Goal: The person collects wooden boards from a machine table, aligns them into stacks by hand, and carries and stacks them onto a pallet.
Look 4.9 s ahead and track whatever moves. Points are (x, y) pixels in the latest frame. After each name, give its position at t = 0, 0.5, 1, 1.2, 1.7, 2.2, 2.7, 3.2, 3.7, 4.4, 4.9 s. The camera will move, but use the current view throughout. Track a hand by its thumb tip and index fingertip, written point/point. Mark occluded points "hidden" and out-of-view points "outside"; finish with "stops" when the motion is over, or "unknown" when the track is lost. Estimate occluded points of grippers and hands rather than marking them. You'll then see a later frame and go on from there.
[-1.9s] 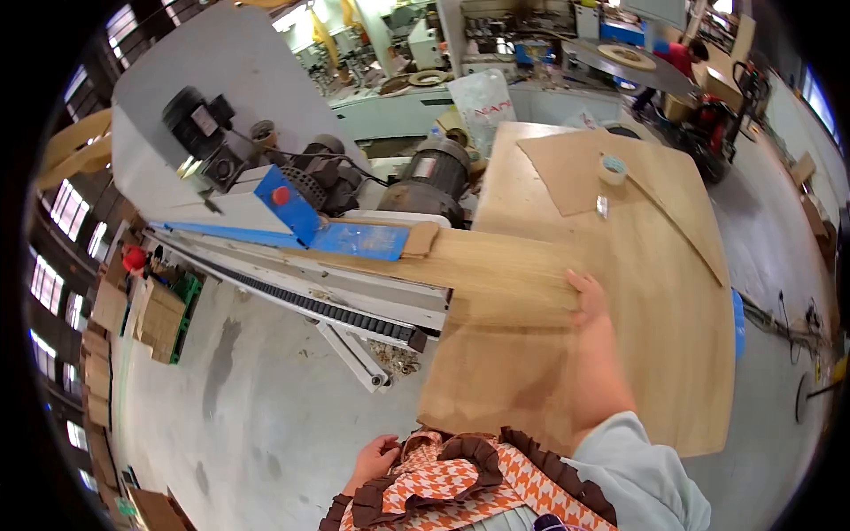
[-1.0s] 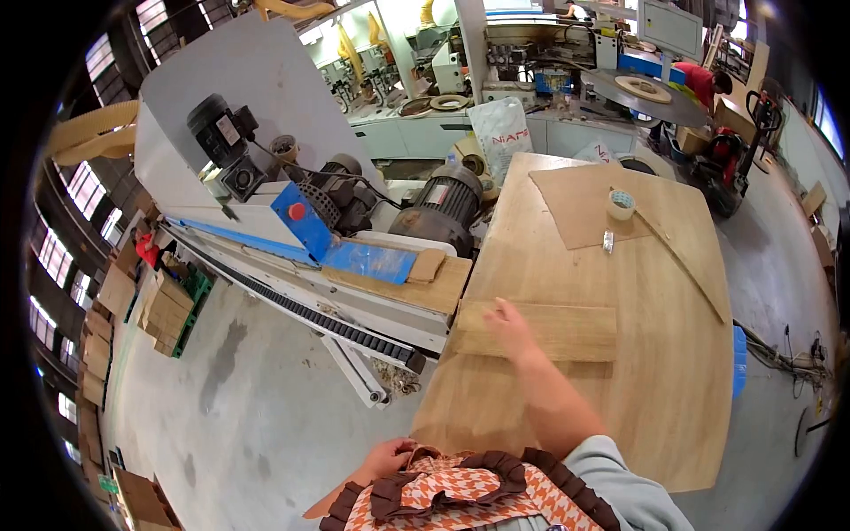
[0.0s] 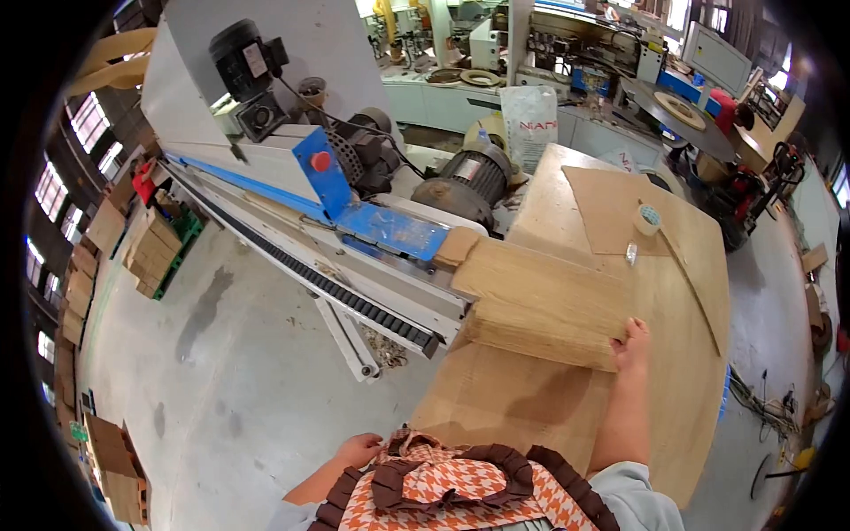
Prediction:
light oak board: (545, 293) (554, 324) (546, 323) (549, 328) (549, 328) (549, 328) hidden hidden hidden hidden hidden
light oak board: hidden hidden (383, 257) (383, 257) (383, 257) (426, 268) (582, 339) (574, 348) (557, 338) (560, 359) (560, 359)
light oak board: hidden hidden hidden hidden hidden hidden hidden hidden (344, 240) (344, 240) (509, 283)
left hand: (380, 448)/(380, 439) (387, 436)/(386, 427) (390, 440)/(389, 430) (384, 444)/(383, 436) (356, 420)/(356, 414) (372, 472)/(369, 468) (405, 487)/(402, 480) (398, 483)/(396, 472) (381, 482)/(380, 474) stops
right hand: (630, 320)/(631, 318) (635, 340)/(648, 332) (610, 345)/(631, 335) (608, 348)/(630, 339) (522, 311)/(528, 310) (481, 288)/(486, 291) (633, 349)/(635, 355) (624, 366)/(637, 354) (625, 356)/(628, 354) (492, 292)/(494, 298) (585, 310)/(587, 308)

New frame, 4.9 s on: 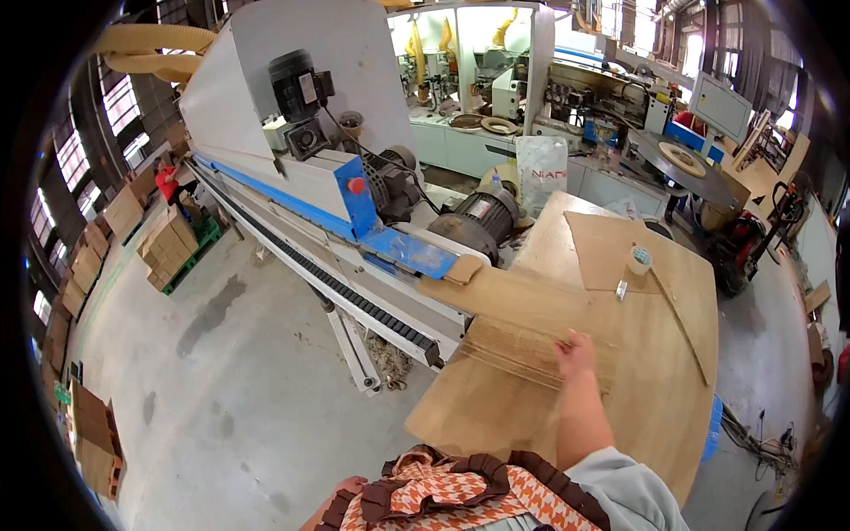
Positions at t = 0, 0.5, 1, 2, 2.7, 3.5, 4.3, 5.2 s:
light oak board: (505, 300) (560, 345) (540, 362) (540, 362) (540, 362) hidden hidden hidden
light oak board: hidden hidden hidden (368, 256) (368, 256) (536, 330) hidden hidden
stack of light oak boards: hidden hidden hidden hidden hidden hidden (546, 346) (514, 448)
left hand: (370, 485)/(368, 478) (375, 475)/(374, 466) (379, 490)/(378, 484) (382, 487)/(381, 482) (376, 492)/(375, 488) (387, 453)/(387, 448) (479, 329)/(471, 324) (442, 430)/(442, 420)
right hand: (572, 331)/(574, 330) (617, 385)/(629, 374) (602, 367)/(620, 360) (601, 365)/(616, 358) (523, 335)/(525, 334) (606, 367)/(607, 357) (601, 375)/(615, 367) (576, 472)/(588, 455)

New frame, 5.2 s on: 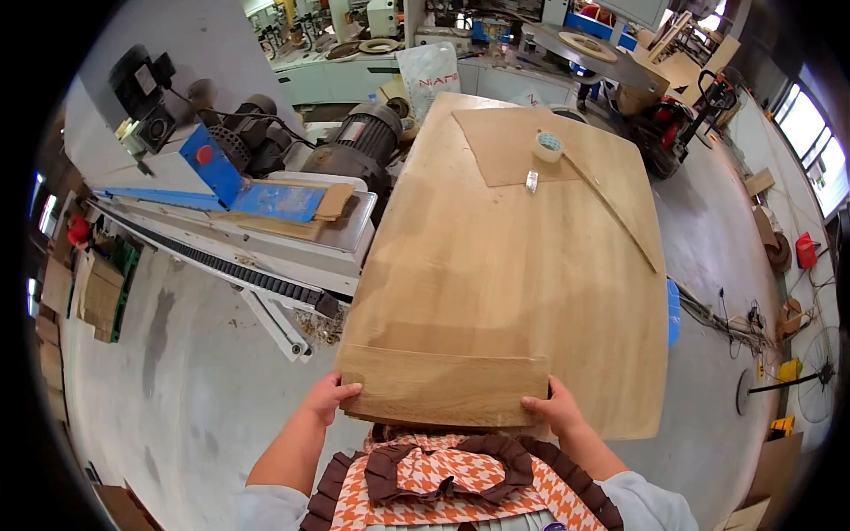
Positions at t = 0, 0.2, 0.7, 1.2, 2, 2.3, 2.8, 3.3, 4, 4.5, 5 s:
stack of light oak boards: (444, 388) (449, 375) (453, 366) (453, 361) (448, 384) (412, 409) (314, 519) outside outside outside outside
left hand: (359, 388)/(360, 374) (356, 392)/(350, 359) (368, 388)/(345, 337) (371, 384)/(364, 339) (370, 442)/(349, 400) (337, 479)/(320, 444) outside outside outside outside outside
right hand: (523, 401)/(534, 376) (535, 398)/(549, 361) (542, 399)/(566, 349) (532, 384)/(531, 365) (530, 385)/(525, 361) (504, 426)/(489, 394) (320, 496)/(306, 477) (206, 498)/(211, 491) outside outside outside

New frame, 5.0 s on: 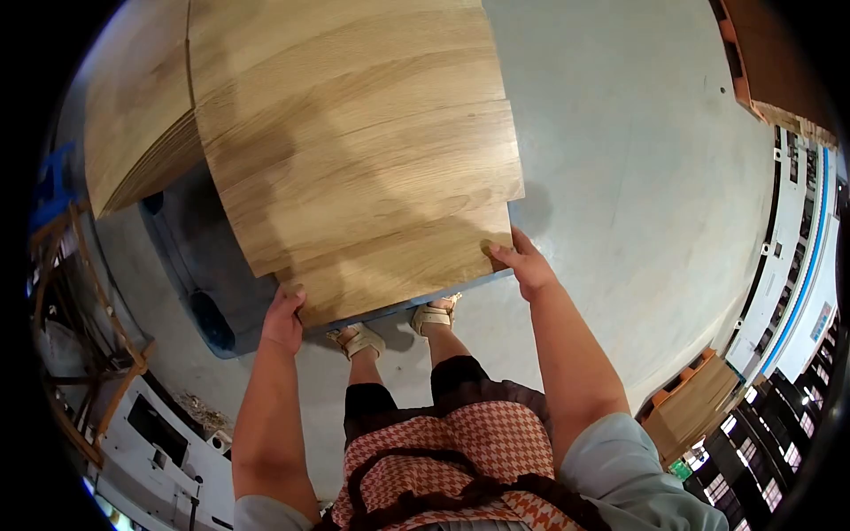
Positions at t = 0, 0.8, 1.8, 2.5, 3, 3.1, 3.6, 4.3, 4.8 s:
stack of light oak boards: (396, 265) (403, 259) (432, 160) stops
left hand: (299, 292)/(298, 276) (298, 283)/(275, 276) (222, 507)/(220, 499) (190, 512)/(191, 507) (107, 484)/(106, 478) unknown
right hand: (492, 249)/(501, 231) (488, 253)/(527, 230) (353, 492)/(355, 474) (103, 421)/(102, 409) unknown

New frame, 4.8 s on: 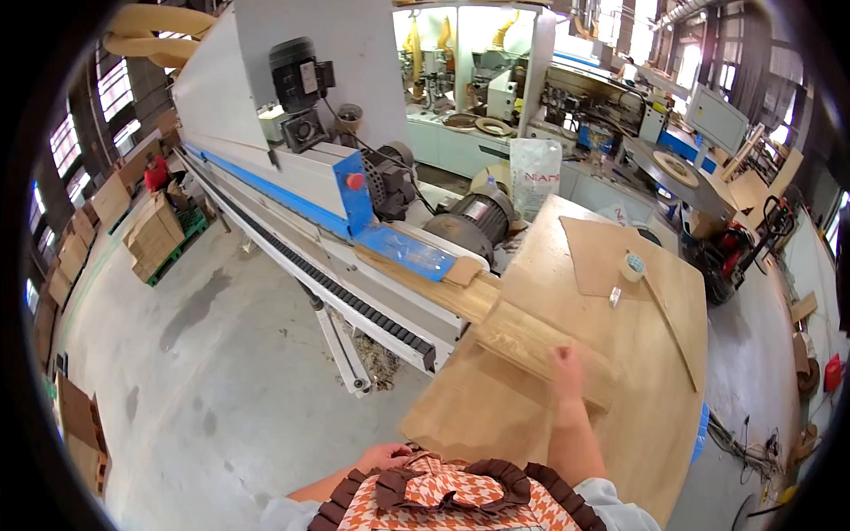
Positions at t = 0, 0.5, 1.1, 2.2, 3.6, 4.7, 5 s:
light oak board: (428, 283) (458, 298) (551, 349) hidden hidden hidden hidden
stack of light oak boards: hidden hidden hidden (530, 438) (456, 509) (194, 516) outside
left hand: (408, 459)/(410, 453) (383, 465)/(385, 459) (449, 408)/(449, 392) (470, 418)/(469, 403) (444, 450)/(461, 441) (220, 523)/(228, 527) outside
right hand: (547, 355)/(560, 345) (521, 325)/(523, 323) (615, 394)/(620, 392) (587, 468)/(596, 456) outside (156, 500)/(161, 506) outside

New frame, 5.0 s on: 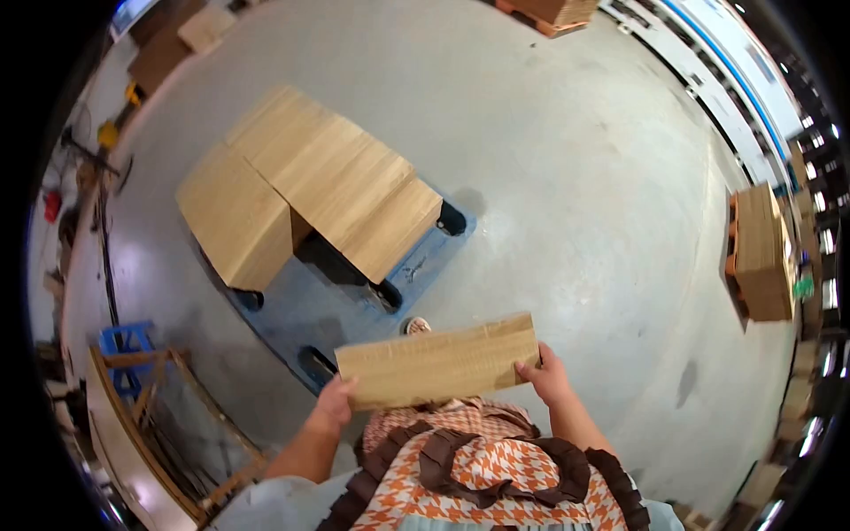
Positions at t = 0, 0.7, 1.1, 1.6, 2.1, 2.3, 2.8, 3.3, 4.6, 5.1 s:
stack of light oak boards: (437, 362) (403, 236) (399, 232) (402, 234) (398, 232) (394, 228) (391, 230) (391, 230) (391, 230) hidden
left hand: (358, 380)/(362, 367) (364, 270)/(357, 273) (358, 261)/(358, 267) (357, 258)/(359, 263) (357, 253)/(357, 260) (355, 245)/(347, 250) (349, 257)/(335, 272) (500, 431)/(496, 444) (425, 522)/(429, 521) outside/(299, 529)
right hand: (519, 365)/(528, 344) (443, 196)/(444, 190) (438, 197)/(446, 194) (432, 193)/(440, 194) (417, 191)/(422, 190) (415, 191)/(422, 186) (443, 199)/(453, 182) (494, 234)/(495, 226) (317, 433)/(315, 424) (214, 447)/(212, 437)

